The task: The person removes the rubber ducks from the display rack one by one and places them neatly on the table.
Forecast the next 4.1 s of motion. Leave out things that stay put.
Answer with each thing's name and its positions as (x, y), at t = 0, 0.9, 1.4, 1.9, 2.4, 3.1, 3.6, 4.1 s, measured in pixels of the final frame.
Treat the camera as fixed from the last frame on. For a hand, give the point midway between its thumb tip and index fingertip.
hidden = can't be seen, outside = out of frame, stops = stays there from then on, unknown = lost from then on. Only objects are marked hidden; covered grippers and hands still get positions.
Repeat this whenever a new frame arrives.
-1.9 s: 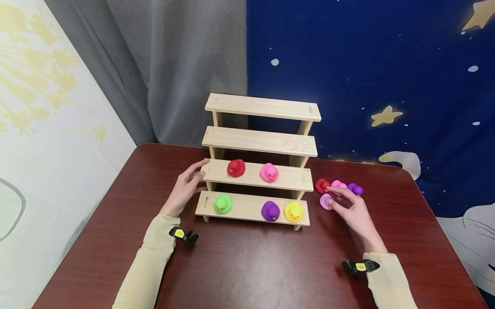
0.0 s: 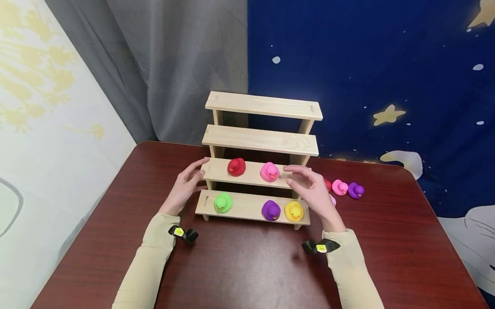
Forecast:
pink rubber duck: (270, 172) (270, 172) (273, 174) (285, 175) (297, 178) (315, 185) (332, 189) (339, 197)
right hand: (282, 175) (268, 170) (273, 172) (285, 173) (298, 176) (316, 183) (334, 187) (340, 195)

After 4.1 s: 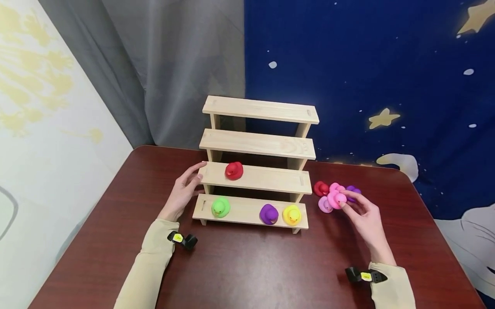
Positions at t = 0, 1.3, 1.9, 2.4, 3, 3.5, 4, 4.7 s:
right hand: (338, 197) (341, 204) (347, 200) (334, 189) (312, 177) (294, 173) (274, 174) (246, 168)

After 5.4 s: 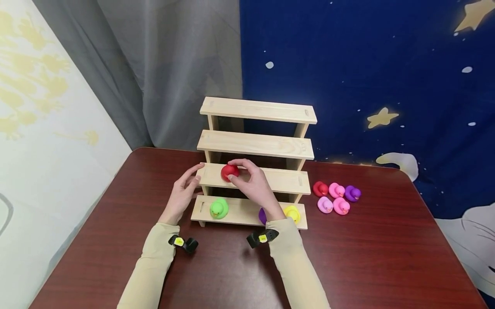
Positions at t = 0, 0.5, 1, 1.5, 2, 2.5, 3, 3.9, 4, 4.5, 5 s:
red rubber duck: (230, 173) (230, 178) (235, 181) (246, 180) (257, 180) (269, 179) (282, 179) (305, 182) (306, 182) (318, 183) (329, 187)
right hand: (224, 171) (224, 175) (231, 178) (243, 178) (254, 178) (267, 177) (280, 176) (304, 180) (306, 180) (318, 181) (330, 186)

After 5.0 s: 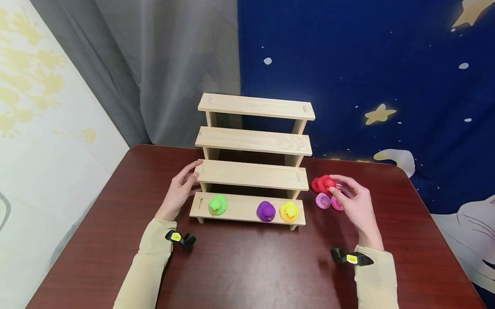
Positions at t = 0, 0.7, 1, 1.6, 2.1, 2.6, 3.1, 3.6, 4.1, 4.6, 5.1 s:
red rubber duck: (327, 184) (342, 193) (350, 197) (359, 201) (356, 204) stops
left hand: (195, 166) (195, 166) (195, 166) (195, 166) (195, 166) (195, 166) (187, 177) (191, 195) (196, 204) stops
right hand: (328, 183) (343, 191) (352, 196) (361, 201) (357, 203) (357, 203) (357, 194) (339, 197) (318, 203) (297, 208) (287, 213)

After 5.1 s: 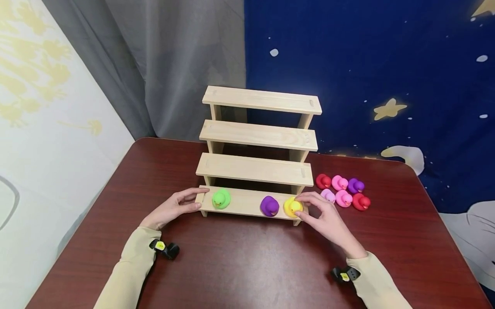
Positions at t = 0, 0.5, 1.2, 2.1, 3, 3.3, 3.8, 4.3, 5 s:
yellow rubber duck: (293, 207) (296, 206) (316, 207) (330, 214) stops
right hand: (291, 209) (295, 208) (315, 209) (329, 214) (330, 216) (330, 213) (319, 212) (301, 211) (276, 209)

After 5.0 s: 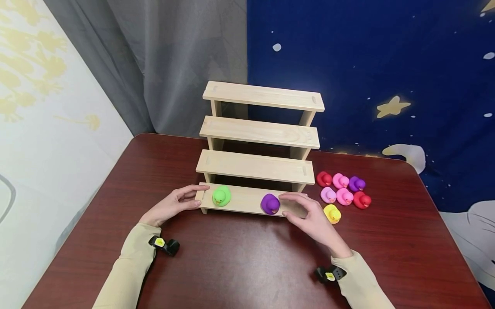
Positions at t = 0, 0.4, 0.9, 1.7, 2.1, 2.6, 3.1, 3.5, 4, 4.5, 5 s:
purple rubber duck: (270, 203) (270, 204) (277, 204) (306, 205) (323, 207) (340, 209) (351, 211) stops
right hand: (277, 207) (269, 206) (277, 208) (308, 208) (326, 210) (343, 212) (352, 213) (351, 216) (349, 211) (334, 205) (305, 201)

